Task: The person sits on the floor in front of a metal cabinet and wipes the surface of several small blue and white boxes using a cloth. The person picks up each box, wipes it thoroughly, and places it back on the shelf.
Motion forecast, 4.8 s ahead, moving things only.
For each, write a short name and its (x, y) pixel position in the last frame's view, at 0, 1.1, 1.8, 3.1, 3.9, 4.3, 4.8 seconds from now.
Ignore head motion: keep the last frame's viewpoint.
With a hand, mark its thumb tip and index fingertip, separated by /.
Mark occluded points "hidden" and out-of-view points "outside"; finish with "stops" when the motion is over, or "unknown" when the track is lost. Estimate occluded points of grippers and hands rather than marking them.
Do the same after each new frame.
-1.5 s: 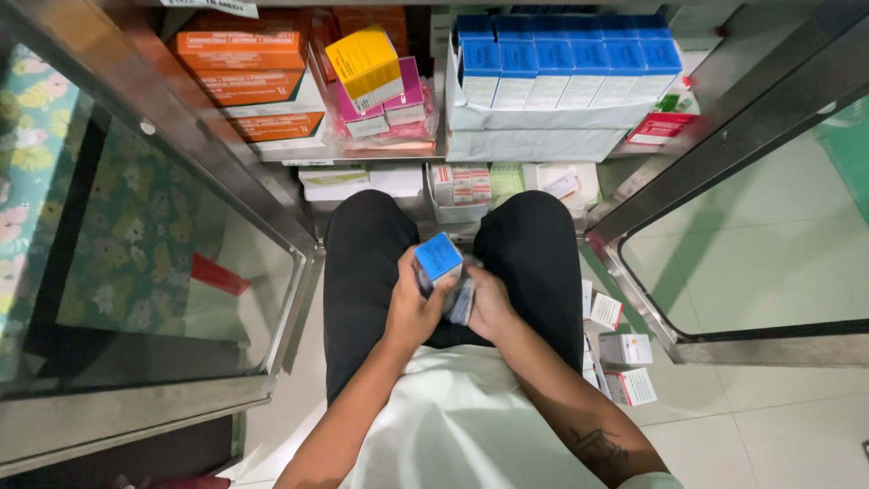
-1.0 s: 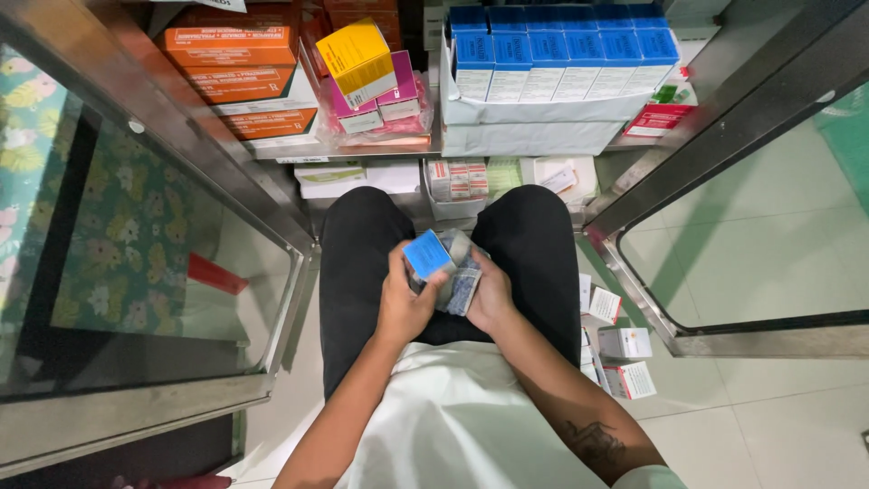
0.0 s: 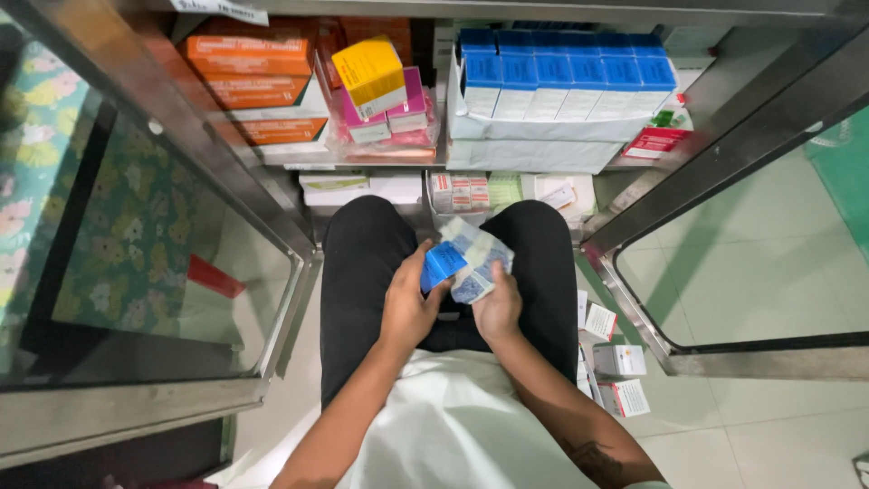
small blue and white box: (441, 266) (449, 270) (428, 257) (439, 264) (436, 262) (437, 259) (413, 246)
blue and white patterned cloth: (478, 259) (488, 255) (452, 293) (469, 274) (460, 284) (479, 262) (421, 277)
left hand: (453, 282)/(429, 239) (459, 295)/(436, 263) (442, 280)/(418, 257) (436, 277)/(423, 260) (436, 273)/(422, 255) (450, 280)/(423, 248) (404, 264)/(408, 249)
right hand: (499, 257)/(479, 250) (514, 250)/(497, 241) (452, 262)/(443, 275) (494, 249)/(474, 245) (475, 256)/(461, 257) (504, 251)/(487, 243) (419, 303)/(410, 274)

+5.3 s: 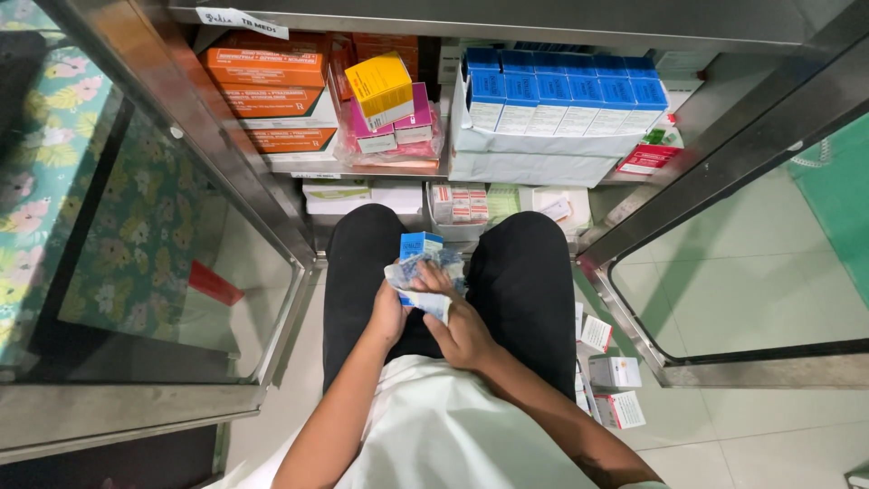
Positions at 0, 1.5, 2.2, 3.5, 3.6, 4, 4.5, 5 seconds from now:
small blue and white box: (420, 255) (429, 281) (433, 278) (442, 280) stops
blue and white patterned cloth: (424, 281) (453, 270) (476, 279) (460, 311) (459, 310) (460, 307) stops
left hand: (402, 272)/(410, 262) (424, 284)/(432, 263) (435, 277)/(437, 268) (461, 297)/(430, 262) stops
right hand: (425, 313)/(416, 277) (462, 286)/(453, 256) (483, 258)/(477, 275) (468, 265)/(459, 272) (463, 266)/(453, 278) (468, 260)/(455, 274) (477, 259)/(461, 270) (479, 261)/(462, 268)

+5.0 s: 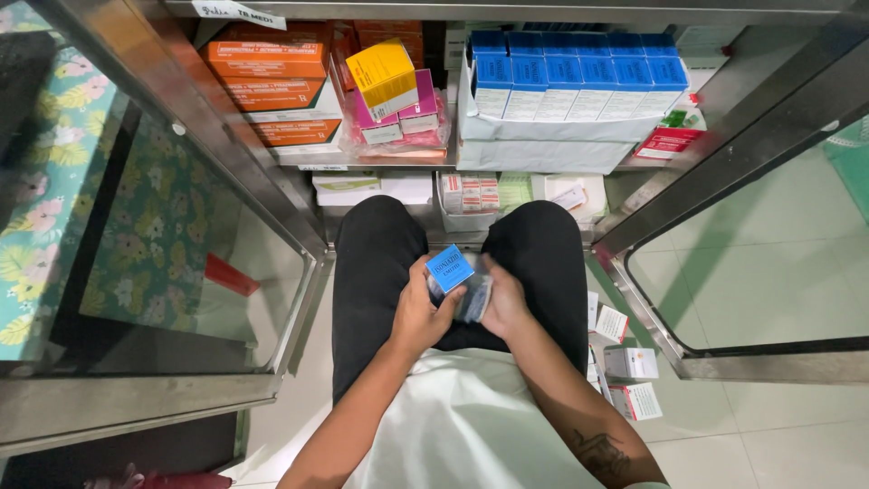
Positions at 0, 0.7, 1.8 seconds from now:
blue and white patterned cloth: (474, 295) (517, 252) (489, 261)
left hand: (468, 291)/(435, 256) (454, 282)/(443, 249) (455, 281)/(430, 239)
right hand: (490, 255)/(472, 261) (524, 265)/(516, 253) (501, 265)/(486, 261)

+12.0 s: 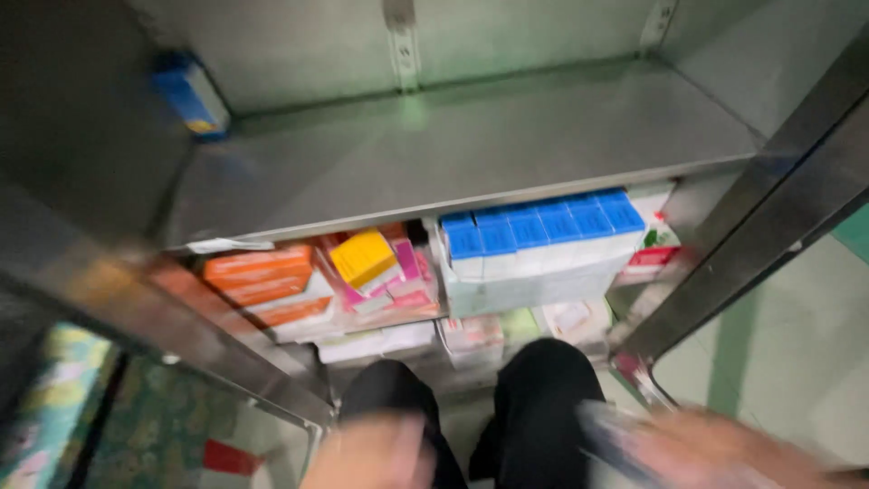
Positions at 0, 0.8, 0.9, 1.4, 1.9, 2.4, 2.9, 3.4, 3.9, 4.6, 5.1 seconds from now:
small blue and white box: (464, 250) (462, 236) (461, 235) (459, 220) (442, 394) (437, 419) (448, 426) (450, 443) outside (456, 452) (473, 465)
blue and white patterned cloth: (618, 437) (477, 387) (476, 387) (472, 382) (493, 354) (436, 452) (444, 419) (450, 455) outside outside (482, 470)
left hand: (452, 429)/(442, 426) (467, 255)/(450, 215) (466, 253)/(451, 215) (469, 245)/(454, 204) (421, 392)/(416, 354) (411, 397)/(432, 387) (421, 398)/(443, 390) (430, 417)/(442, 403) (419, 465)/(437, 428) (429, 423)/(439, 406) (438, 432)/(473, 432)
right hand: (737, 468)/(730, 436) (475, 381)/(470, 349) (476, 386)/(473, 344) (476, 384)/(478, 346) (492, 361)/(496, 342) (448, 463)/(438, 442) (457, 434)/(445, 420) (449, 462)/(449, 448) outside/(451, 483) outside/(460, 485) (477, 480)/(478, 470)

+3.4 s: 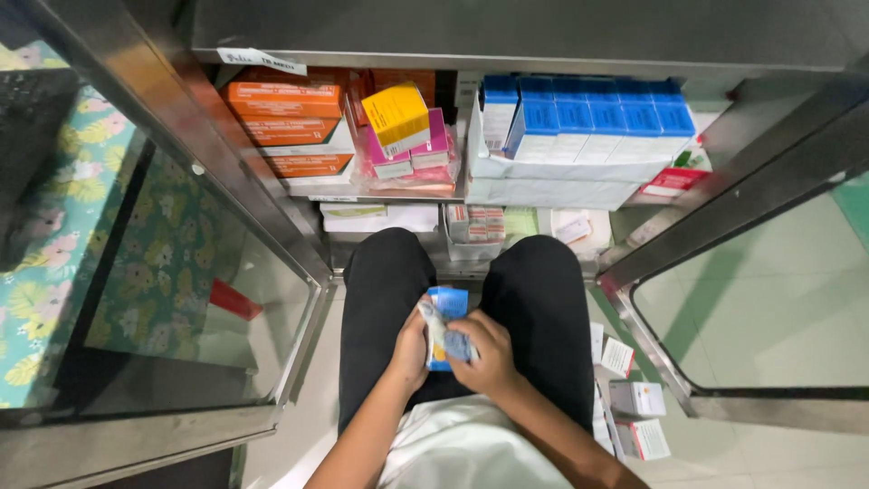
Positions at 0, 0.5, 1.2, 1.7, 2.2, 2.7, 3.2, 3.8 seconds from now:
small blue and white box: (447, 327) (440, 361) (453, 331) (465, 347) (466, 347) (467, 347) (455, 349) (456, 343)
blue and white patterned cloth: (447, 334) (450, 364) (455, 363) (479, 343) (483, 323) (474, 348) (471, 328) (465, 375)
left hand: (430, 303)/(443, 294) (420, 333)/(440, 307) (432, 303)/(441, 293) (437, 316)/(469, 323) (444, 308)/(461, 316) (441, 310)/(460, 318) (426, 308)/(451, 321) (429, 309)/(469, 321)
right hand: (445, 341)/(448, 328) (442, 378)/(449, 349) (453, 379)/(457, 354) (473, 351)/(475, 343) (476, 340)/(480, 334) (469, 359)/(471, 349) (466, 344)/(465, 335) (463, 384)/(465, 376)

